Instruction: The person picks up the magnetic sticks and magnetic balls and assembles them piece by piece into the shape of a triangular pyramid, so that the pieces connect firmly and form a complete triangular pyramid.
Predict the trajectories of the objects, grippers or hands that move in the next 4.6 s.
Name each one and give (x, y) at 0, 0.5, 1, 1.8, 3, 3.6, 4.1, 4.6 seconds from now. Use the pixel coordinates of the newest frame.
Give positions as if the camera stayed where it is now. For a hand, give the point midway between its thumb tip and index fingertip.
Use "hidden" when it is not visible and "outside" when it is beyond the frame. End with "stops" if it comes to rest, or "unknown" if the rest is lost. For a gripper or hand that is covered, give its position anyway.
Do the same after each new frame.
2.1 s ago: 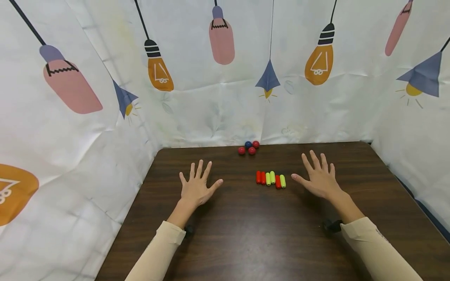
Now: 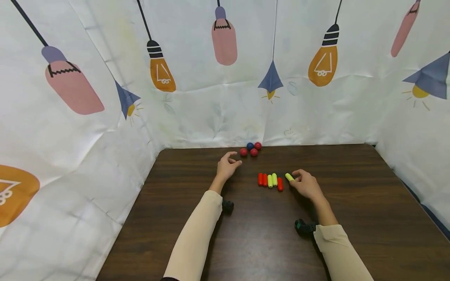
yellow magnetic stick: (290, 178) (290, 177) (291, 177) (290, 174) (262, 177) (261, 178) stops
red magnetic ball: (243, 152) (243, 152) (243, 154) (236, 162) (247, 175) (249, 176) (250, 178) (248, 184)
left hand: (232, 157) (238, 152) (239, 153) (232, 163) (243, 176) (245, 177) (246, 180) (247, 186)
right hand: (286, 180) (287, 178) (287, 178) (286, 176) (257, 179) stops

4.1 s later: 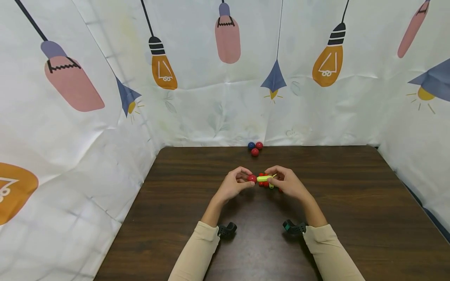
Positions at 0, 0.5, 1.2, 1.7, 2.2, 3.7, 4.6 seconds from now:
yellow magnetic stick: (264, 179) (261, 181) (250, 178) (239, 178) stops
red magnetic ball: (252, 179) (251, 185) (239, 182) (229, 181) stops
left hand: (247, 181) (248, 186) (237, 183) (226, 183) stops
right hand: (260, 177) (257, 179) (262, 176) (269, 171) (262, 164) (247, 155) (247, 162)

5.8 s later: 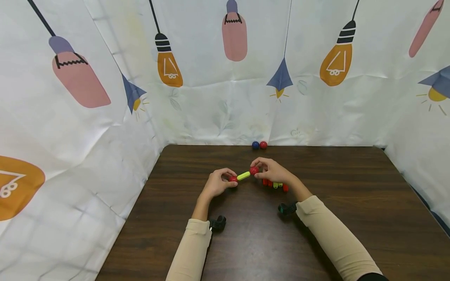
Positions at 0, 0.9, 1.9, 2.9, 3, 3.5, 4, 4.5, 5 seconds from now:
yellow magnetic stick: (243, 176) (241, 175) (241, 176) (241, 177) (241, 177) (240, 179) (240, 184) stops
red magnetic ball: (233, 180) (231, 180) (232, 181) (235, 186) (236, 187) (236, 189) (236, 195) stops
red magnetic ball: (254, 170) (250, 169) (249, 171) (247, 170) (247, 170) (246, 170) (245, 175) stops
red magnetic stick: (285, 187) (285, 187) (285, 187) (285, 187) (286, 185) (289, 182) (291, 182) (293, 181) (287, 174)
right hand: (247, 172) (244, 170) (247, 168) (279, 179) (279, 181) (285, 182) (289, 183) (290, 183) (283, 177)

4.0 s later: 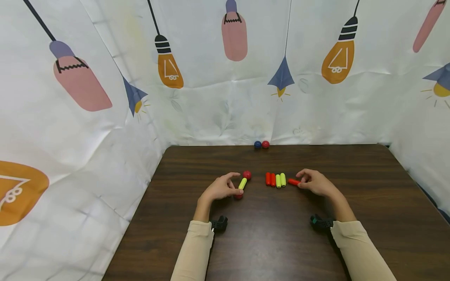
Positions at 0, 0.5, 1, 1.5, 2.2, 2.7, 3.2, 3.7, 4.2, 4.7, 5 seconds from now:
yellow magnetic stick: (243, 184) (243, 184) (243, 185) (243, 186) (244, 189) (244, 190) (244, 196) stops
red magnetic ball: (238, 195) (239, 196) (238, 196) (239, 198) (239, 200) (239, 201) (244, 208) (246, 211) (248, 211) (251, 209) (249, 206)
red magnetic ball: (247, 175) (247, 176) (247, 176) (247, 178) (248, 180) (248, 180) (245, 184) (243, 187) (244, 187) (242, 187) (240, 185)
red magnetic stick: (294, 182) (296, 181) (290, 174) (276, 179) (262, 187) (255, 186) (254, 188) (253, 190) (254, 189) (253, 187) (251, 185)
right hand: (292, 183) (293, 183) (286, 177) (271, 182) (258, 189) (250, 189) (251, 190) (251, 191) (252, 190) (257, 185) (263, 179)

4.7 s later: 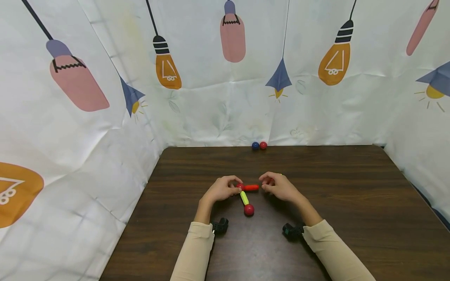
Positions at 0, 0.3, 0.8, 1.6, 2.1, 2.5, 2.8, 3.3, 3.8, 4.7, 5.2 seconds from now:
red magnetic ball: (263, 145) (263, 145) (263, 145) (263, 145) (263, 145) (263, 145) (265, 147) (269, 152) (271, 155) (262, 172) (258, 180)
right hand: (255, 185) (261, 180) (273, 171) (265, 154) (258, 147) (256, 147) (258, 148) (261, 154) (262, 156) (255, 175) (251, 182)

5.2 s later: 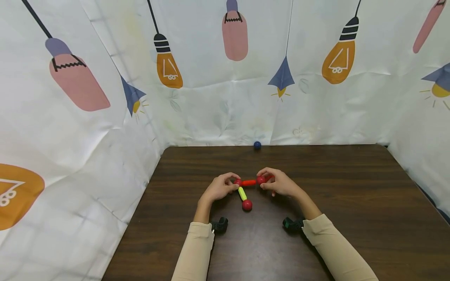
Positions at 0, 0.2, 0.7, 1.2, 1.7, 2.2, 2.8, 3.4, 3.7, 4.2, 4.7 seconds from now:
red magnetic ball: (247, 205) (247, 205) (247, 206) (246, 203) (248, 200) (250, 198) (250, 197) (250, 197) (250, 197) (251, 197) (257, 197)
red magnetic ball: (261, 180) (260, 180) (260, 182) (258, 181) (255, 176) (253, 174) stops
yellow magnetic stick: (283, 179) (283, 179) (283, 179) (283, 179) (283, 179) (287, 180) (291, 178) (290, 176) (291, 171) (289, 170) (284, 173)
right hand: (253, 182) (253, 183) (257, 181) (275, 169) (278, 175) (280, 176) (283, 176) (284, 175) (286, 172) (284, 173) (278, 174)

